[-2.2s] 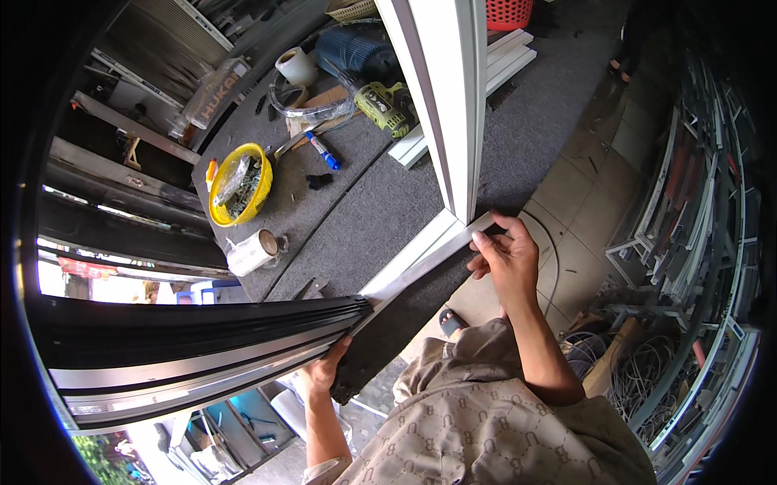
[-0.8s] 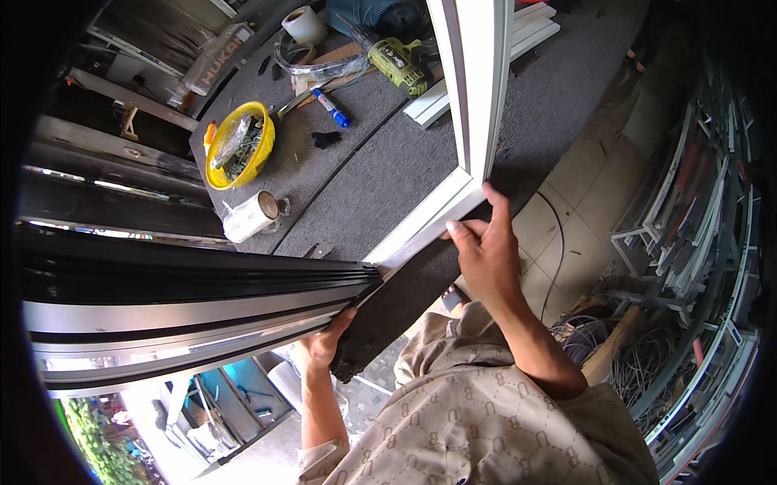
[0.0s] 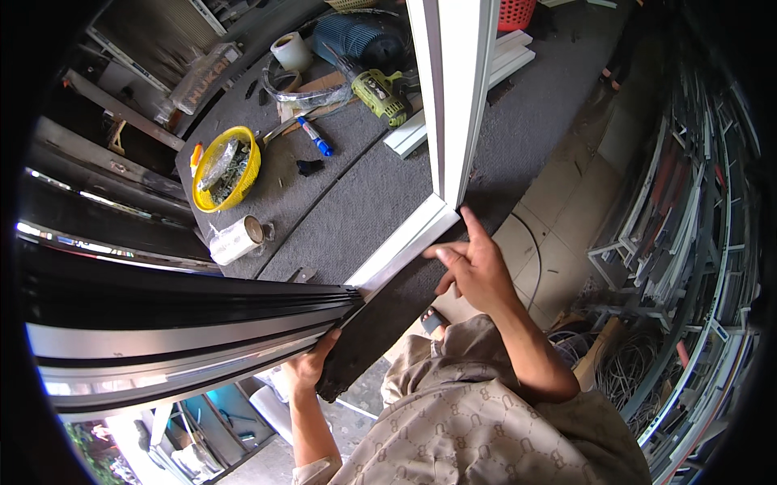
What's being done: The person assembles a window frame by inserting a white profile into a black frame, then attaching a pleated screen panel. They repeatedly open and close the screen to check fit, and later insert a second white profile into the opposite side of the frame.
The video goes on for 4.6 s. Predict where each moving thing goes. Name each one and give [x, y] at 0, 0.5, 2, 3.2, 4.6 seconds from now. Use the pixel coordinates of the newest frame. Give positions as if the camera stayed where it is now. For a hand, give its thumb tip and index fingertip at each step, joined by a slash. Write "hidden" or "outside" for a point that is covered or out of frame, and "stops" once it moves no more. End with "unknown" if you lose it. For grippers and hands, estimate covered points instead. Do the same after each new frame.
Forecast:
aluminium window frame: [346, 281] [351, 279] [203, 122] hidden [155, 42]
dark pleated screen panel: [194, 299] [194, 299] [194, 299] [232, 257] [285, 199]
left hand: [336, 334]/[322, 319] [339, 332]/[327, 319] [297, 362]/[250, 331] [453, 248]/[373, 218] unknown
right hand: [442, 253]/[465, 205] [442, 228]/[436, 191] [464, 231]/[433, 187] unknown

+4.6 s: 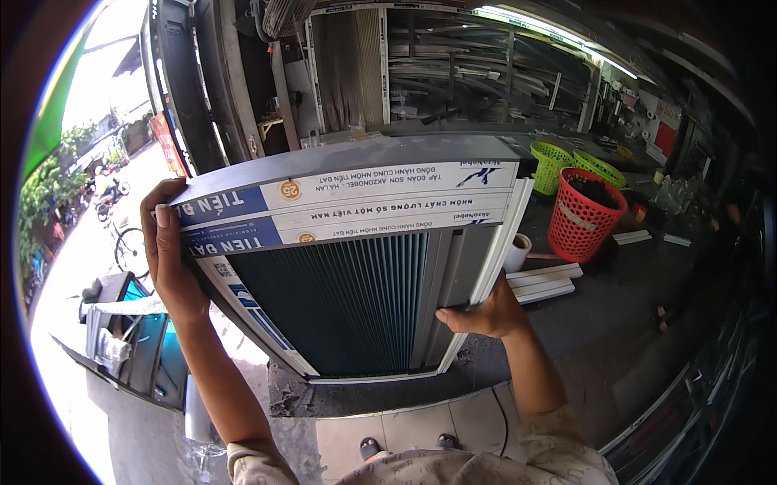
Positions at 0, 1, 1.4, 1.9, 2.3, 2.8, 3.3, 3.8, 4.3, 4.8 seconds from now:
aluminium window frame: [358, 224] [339, 225] [345, 223] [357, 201] [358, 208] [303, 223] [305, 228] [322, 160] [315, 313] [319, 296]
dark pleated screen panel: [358, 303] [343, 300] [347, 298] [283, 288] [291, 310] stops
left hand: [157, 206]/[176, 179] [140, 211]/[157, 182] [155, 207]/[179, 184] [180, 192]/[190, 175] [177, 200]/[187, 180] [140, 184]/[193, 179] [146, 195]/[188, 184] [101, 195]/[128, 158] [93, 219]/[121, 175] [106, 211]/[134, 182]
right hand: [445, 316]/[443, 276] [461, 349]/[490, 315] [410, 382]/[442, 331] [319, 391]/[321, 340] [539, 184]/[518, 137] [532, 167]/[484, 144] [545, 171]/[493, 140] [531, 178]/[492, 172] [463, 184]/[446, 143] [508, 202]/[464, 163]

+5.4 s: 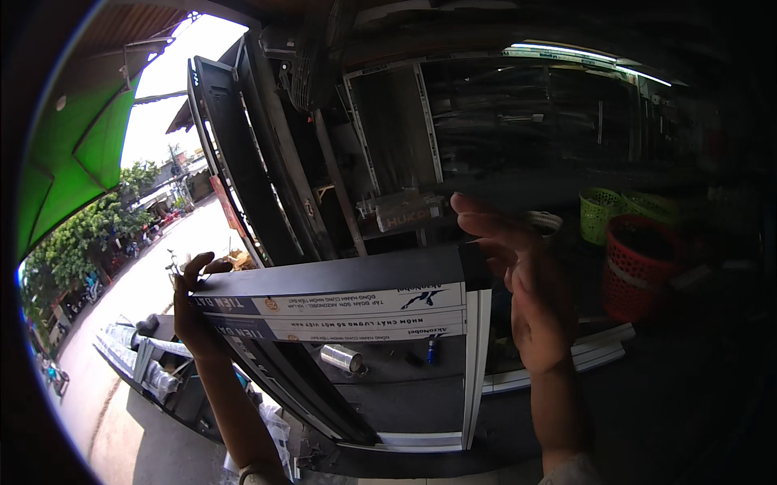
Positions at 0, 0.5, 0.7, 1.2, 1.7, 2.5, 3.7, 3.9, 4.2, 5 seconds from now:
aluminium window frame: [352, 324] [293, 334] [294, 337] [291, 332] [301, 331] [314, 305] [331, 340] [329, 339] [306, 340] [292, 336]
left hand: [172, 276]/[202, 256] [169, 300]/[209, 275] [168, 300]/[204, 263] [175, 306]/[198, 270] [195, 316]/[199, 273] [205, 336]/[196, 265] [210, 312]/[200, 268] [210, 314]/[200, 270] [218, 320]/[204, 274] [219, 314]/[207, 275]
right hand: [523, 270]/[464, 229] [555, 277]/[511, 233] [564, 276]/[521, 230] [539, 275]/[505, 227] [557, 270]/[524, 227] [556, 268]/[509, 241] [545, 294]/[478, 243] [538, 284]/[477, 247] [536, 264]/[495, 245] [486, 257]/[476, 262]

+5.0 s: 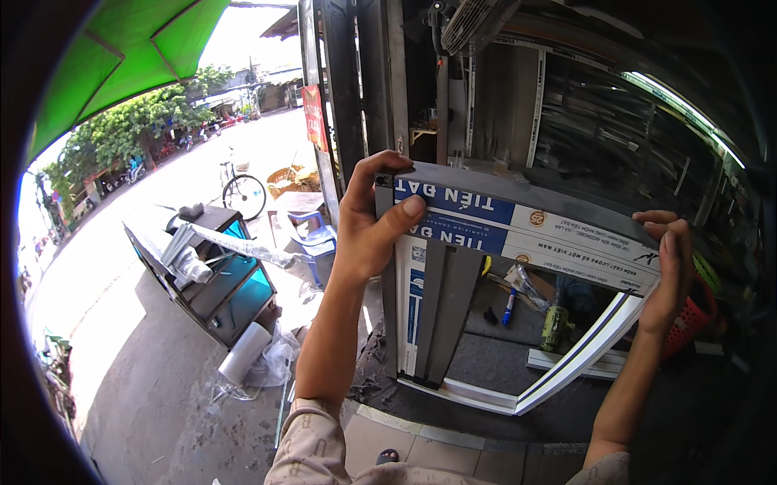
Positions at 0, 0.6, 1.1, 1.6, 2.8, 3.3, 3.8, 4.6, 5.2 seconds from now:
aluminium window frame: [510, 249] [514, 250] [525, 251] [539, 253] [555, 264] [522, 255] [571, 267] [561, 269] [531, 259]
dark pleated screen panel: [447, 315] [447, 315] [447, 315] [435, 301] [489, 325] [491, 319] [497, 325] [537, 336] [537, 336]
left hand: [423, 203]/[400, 158] [444, 223]/[402, 156] [421, 192]/[395, 146] [449, 369]/[427, 339] [530, 407]/[533, 369] [530, 379]/[523, 367] [527, 375]/[523, 368] [359, 172]/[377, 145] [344, 167]/[372, 152]
right hand: [671, 237]/[652, 240] [665, 241]/[647, 230] [660, 230]/[650, 237] [654, 225]/[640, 226] [650, 237]/[644, 234] [656, 233]/[646, 237] [708, 248]/[643, 230] [662, 284]/[662, 229] [576, 337]/[607, 265]

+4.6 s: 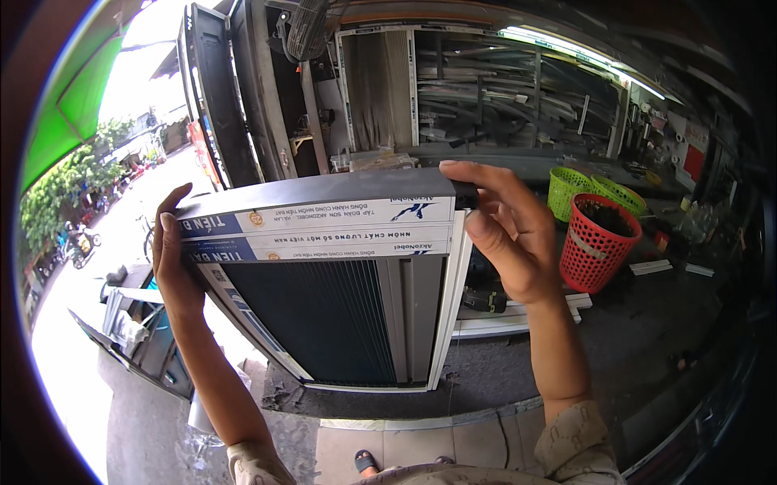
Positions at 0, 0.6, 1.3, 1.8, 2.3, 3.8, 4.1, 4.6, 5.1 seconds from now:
aluminium window frame: [328, 245] [328, 241] [310, 239] [323, 243] [322, 233] [327, 240] [332, 232] [331, 222] [306, 202]
dark pleated screen panel: [340, 318] [340, 318] [340, 318] [340, 318] [340, 318] [298, 292] [305, 292] [308, 304] [307, 306]
left hand: [163, 215]/[182, 185] [163, 212]/[188, 190] [167, 221]/[186, 186] [168, 221]/[187, 187] [172, 225]/[187, 191] [315, 380]/[312, 363] stops
right hand: [459, 227]/[449, 164] [400, 308]/[423, 223] [428, 293]/[470, 191] [433, 259]/[456, 171] [451, 260]/[486, 174] [339, 398]/[384, 377] [333, 399]/[380, 380] [330, 404]/[370, 390] [326, 416]/[339, 407]

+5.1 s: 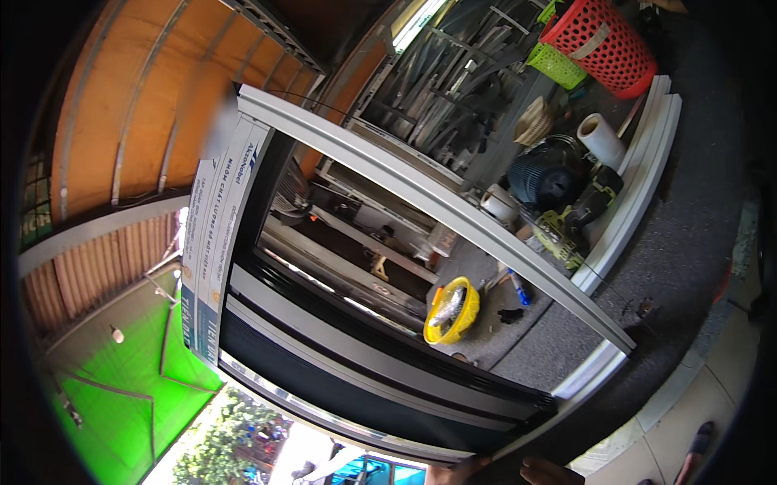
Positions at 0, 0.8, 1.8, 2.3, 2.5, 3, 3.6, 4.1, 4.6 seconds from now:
aluminium window frame: [352, 285] [338, 269] [336, 261] [332, 271] [320, 281] [286, 357] [289, 375] [336, 338] [277, 263]
left hand: [488, 455]/[480, 439] [470, 448]/[463, 432] [457, 455]/[448, 440] [453, 460]/[442, 446] [453, 463]/[442, 451] outside/[435, 474] outside [441, 480]/[442, 472] [437, 467]/[398, 455]
right hand: outside/[524, 469] outside/[523, 482] outside outside outside outside outside outside [493, 57]/[405, 45]

